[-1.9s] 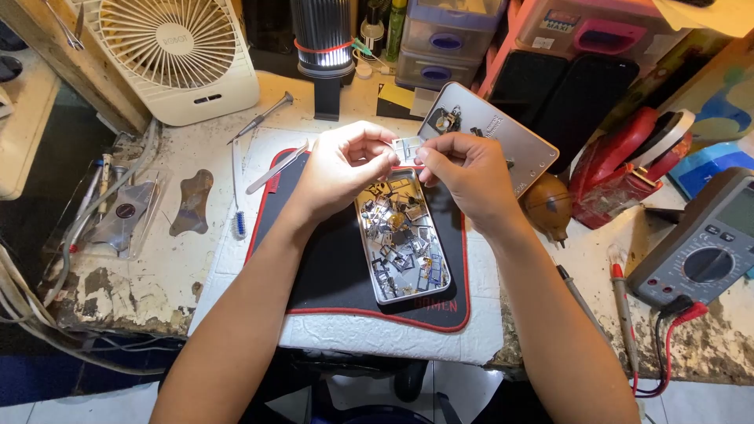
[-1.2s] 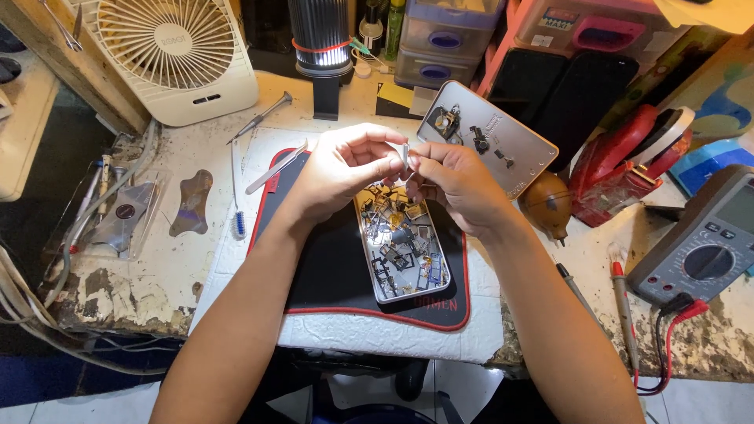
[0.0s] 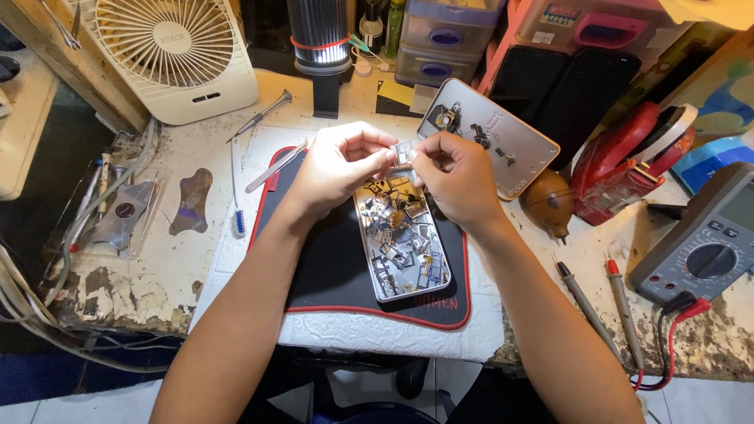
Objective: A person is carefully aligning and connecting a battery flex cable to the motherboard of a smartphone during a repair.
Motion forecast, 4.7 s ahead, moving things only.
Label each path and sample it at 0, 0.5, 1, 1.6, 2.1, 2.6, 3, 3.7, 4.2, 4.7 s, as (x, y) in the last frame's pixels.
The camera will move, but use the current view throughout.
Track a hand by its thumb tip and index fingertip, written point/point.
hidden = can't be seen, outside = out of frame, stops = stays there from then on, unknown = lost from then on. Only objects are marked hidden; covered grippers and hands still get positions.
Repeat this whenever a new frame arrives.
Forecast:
white SIM card tray: (399, 153) (353, 128) (355, 129) stops
left hand: (394, 156)/(398, 141) (347, 131)/(349, 120) (349, 132)/(352, 122) (350, 132)/(355, 124) stops
right hand: (412, 156)/(408, 156) (394, 182)/(386, 177) (388, 201)/(386, 196) (408, 175)/(406, 176) (398, 203)/(382, 209) (395, 220)/(380, 231) (388, 224)/(376, 227) (396, 213)/(384, 213) (383, 220)/(379, 222) (381, 224)/(378, 224)

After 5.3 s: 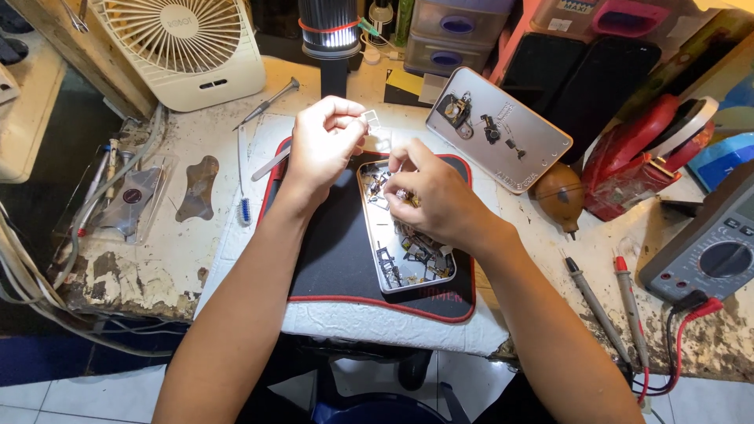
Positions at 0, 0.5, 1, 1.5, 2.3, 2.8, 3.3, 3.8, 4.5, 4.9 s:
right hand: (387, 199)/(395, 197) (388, 220)/(391, 225) (391, 196)/(395, 207) (396, 189)/(398, 203) (395, 234)/(397, 235) (396, 230)/(416, 231) (398, 225)/(388, 222) (399, 236)/(389, 223) (392, 254)/(409, 240) (400, 242)/(395, 238)

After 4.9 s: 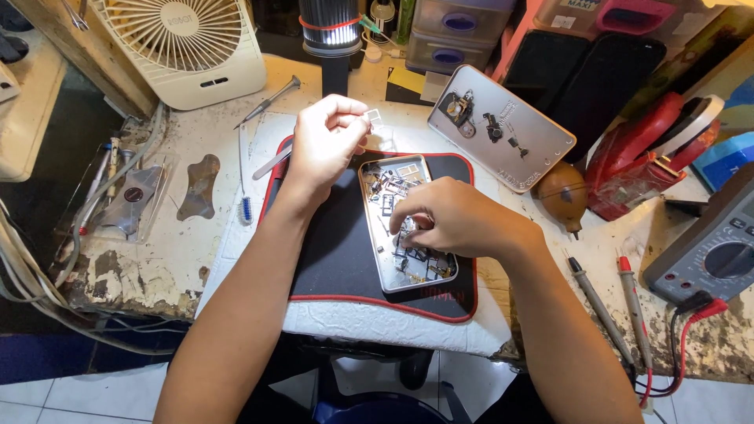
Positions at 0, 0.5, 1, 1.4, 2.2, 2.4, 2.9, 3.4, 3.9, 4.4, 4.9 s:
white SIM card tray: (371, 117) (372, 118) (372, 117) (373, 118) (377, 119) (394, 142) (405, 149) (407, 149) (405, 149) (388, 138) (384, 135)
dark SIM card tray: hidden hidden hidden hidden (400, 171) (405, 158) (412, 150) (412, 149) (410, 150) (397, 159) hidden
left hand: (366, 120)/(370, 111) (366, 120)/(370, 111) (366, 120)/(370, 111) (367, 120)/(371, 111) (373, 121)/(375, 112) (387, 140)/(395, 125) (399, 156)/(411, 139) (403, 157)/(410, 144) (405, 158)/(412, 146) (381, 139)/(389, 125) (380, 133)/(385, 122)
right hand: (401, 240)/(395, 236) (405, 239)/(392, 234) (403, 241)/(389, 236) (395, 236)/(392, 236) (403, 177)/(403, 173) (412, 165)/(412, 155) (415, 159)/(418, 145) (415, 153)/(415, 129) (406, 154)/(410, 122) (405, 163)/(400, 159) (390, 241)/(381, 239)

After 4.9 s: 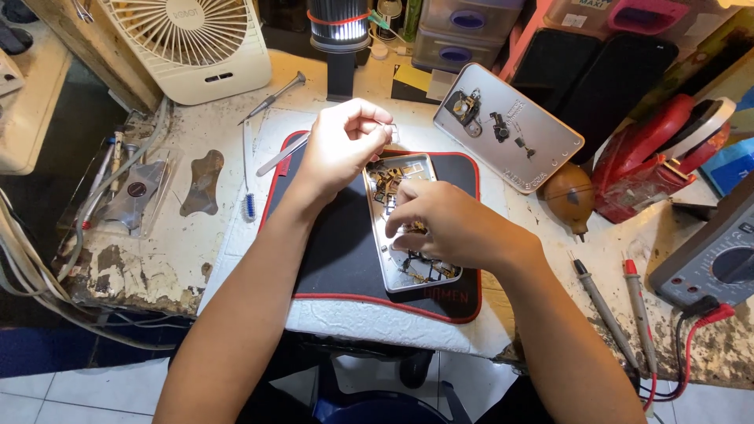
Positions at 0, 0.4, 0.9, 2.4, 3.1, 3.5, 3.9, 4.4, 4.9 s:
right hand: (395, 240)/(386, 238) (398, 245)/(388, 243) (402, 227)/(397, 230) (411, 237)/(408, 234) (428, 219)/(420, 212) (448, 208)/(442, 207) (458, 207)/(472, 227) (461, 217)/(450, 226) (440, 217)/(415, 216)

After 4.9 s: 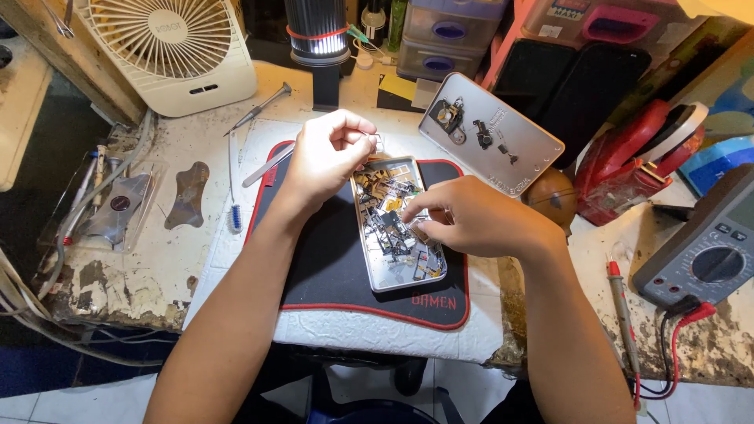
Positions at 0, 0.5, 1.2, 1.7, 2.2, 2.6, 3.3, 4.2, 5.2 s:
white SIM card tray: (377, 141) (378, 141) (378, 140) (378, 141) (377, 142) (377, 141) (377, 141) (377, 141) (354, 130)
black phone component: (390, 218) (390, 218) (388, 218) (398, 197) (401, 200) (403, 193) (398, 198) (387, 249) (386, 245)
left hand: (370, 141)/(376, 130) (371, 142)/(377, 130) (369, 142)/(377, 130) (370, 141)/(376, 129) (369, 141)/(376, 130) (369, 141)/(377, 130) (370, 141)/(376, 129) (370, 142)/(376, 131) (343, 131)/(353, 123)
right hand: (425, 224)/(401, 224) (420, 216)/(395, 216) (399, 212)/(397, 225) (413, 201)/(423, 213) (420, 203)/(426, 211) (420, 190)/(417, 203) (418, 196)/(412, 209) (411, 245)/(407, 257) (426, 183)/(405, 164)

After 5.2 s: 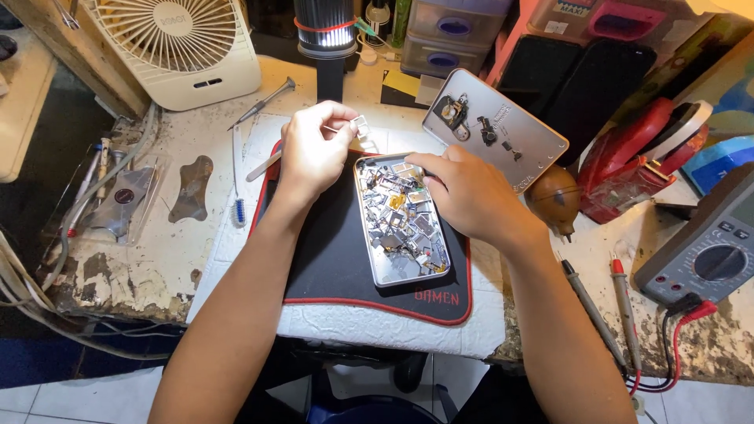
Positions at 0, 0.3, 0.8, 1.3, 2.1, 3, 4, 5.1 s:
white SIM card tray: (358, 125) (353, 123) (365, 129) (370, 131) (378, 136) (393, 156) (375, 124) (374, 124)
left hand: (348, 126)/(357, 118) (344, 125)/(352, 115) (352, 127)/(362, 114) (364, 129)/(365, 114) (376, 142)/(381, 126) (397, 146)/(396, 143) (372, 124)/(368, 114) (369, 119)/(368, 111)
right hand: (430, 178)/(409, 159) (429, 185)/(402, 183) (423, 185)/(399, 174) (420, 186)/(403, 169) (416, 166)/(413, 154) (414, 157)/(401, 153) (431, 207)/(423, 190) (417, 200)/(404, 185)

